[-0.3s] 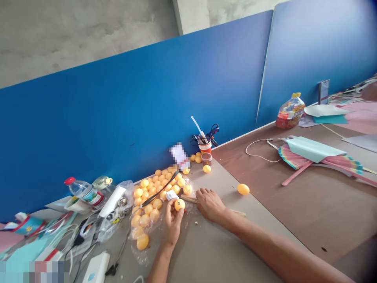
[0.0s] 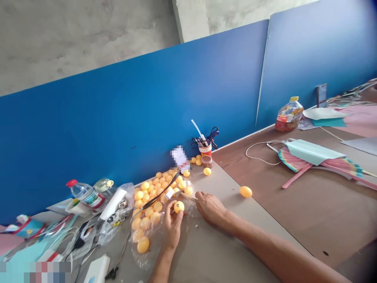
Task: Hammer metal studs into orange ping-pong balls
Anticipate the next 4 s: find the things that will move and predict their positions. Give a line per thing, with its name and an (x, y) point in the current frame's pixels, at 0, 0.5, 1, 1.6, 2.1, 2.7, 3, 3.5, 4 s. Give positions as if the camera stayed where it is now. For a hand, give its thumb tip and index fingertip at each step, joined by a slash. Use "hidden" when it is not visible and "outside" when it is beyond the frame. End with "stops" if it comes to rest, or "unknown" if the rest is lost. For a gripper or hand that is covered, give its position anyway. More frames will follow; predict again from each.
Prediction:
wooden-handled hammer: (211, 206) (210, 205) (197, 210) (197, 210) (197, 210) (197, 212) (198, 211) (200, 207) (198, 211)
orange ping-pong ball: (179, 208) (177, 206) (173, 207) (174, 206) (173, 207) (171, 208) (172, 208) (173, 207) hidden
left hand: (181, 208)/(178, 203) (180, 206)/(176, 202) (176, 206)/(172, 202) (177, 207)/(173, 203) (176, 206)/(172, 204) (174, 205)/(169, 203) (175, 206)/(172, 204) (175, 206)/(173, 204) unknown
right hand: (200, 202)/(199, 201) (197, 198)/(195, 194) (196, 211)/(194, 212) (193, 213)/(189, 214) (195, 214)/(195, 216) (194, 214)/(196, 216) (195, 212)/(196, 213) (194, 211)/(193, 212) (195, 214)/(193, 216)

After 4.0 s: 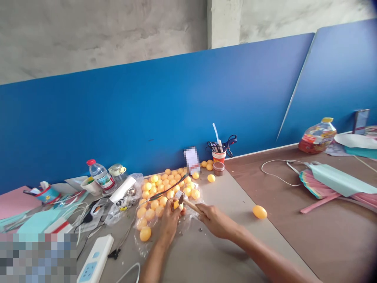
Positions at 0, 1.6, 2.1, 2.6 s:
wooden-handled hammer: (204, 214) (227, 204) stops
right hand: (201, 215)/(199, 217) (210, 200)/(205, 202) (203, 194)/(201, 189) (214, 237)/(213, 212)

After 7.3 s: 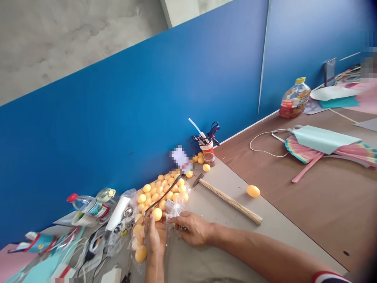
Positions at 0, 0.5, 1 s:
orange ping-pong ball: (157, 214) (187, 240) (182, 228)
left hand: (154, 212)/(154, 208) (180, 237)/(186, 224) (182, 226)/(185, 223)
right hand: (185, 235)/(168, 223) (184, 216)/(176, 209) (180, 207)/(177, 203)

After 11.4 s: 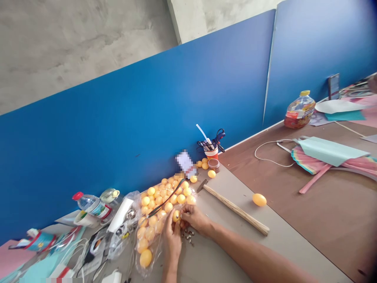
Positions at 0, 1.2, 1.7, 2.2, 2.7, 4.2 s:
left hand: (177, 219)/(175, 210) (174, 216)/(171, 208) (168, 215)/(168, 209) (170, 215)/(169, 209) (172, 214)/(168, 206) (177, 217)/(172, 209)
right hand: (179, 217)/(181, 217) (179, 212)/(181, 215) (187, 231)/(183, 235) (185, 236)/(182, 238) (182, 212)/(183, 211) (180, 217)/(181, 217)

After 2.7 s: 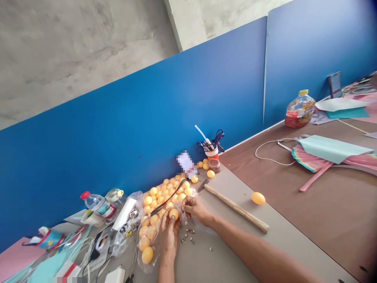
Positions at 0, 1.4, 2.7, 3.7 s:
right hand: (183, 210)/(184, 210) (181, 216)/(182, 215) (181, 217)/(182, 216) (184, 221)/(182, 221)

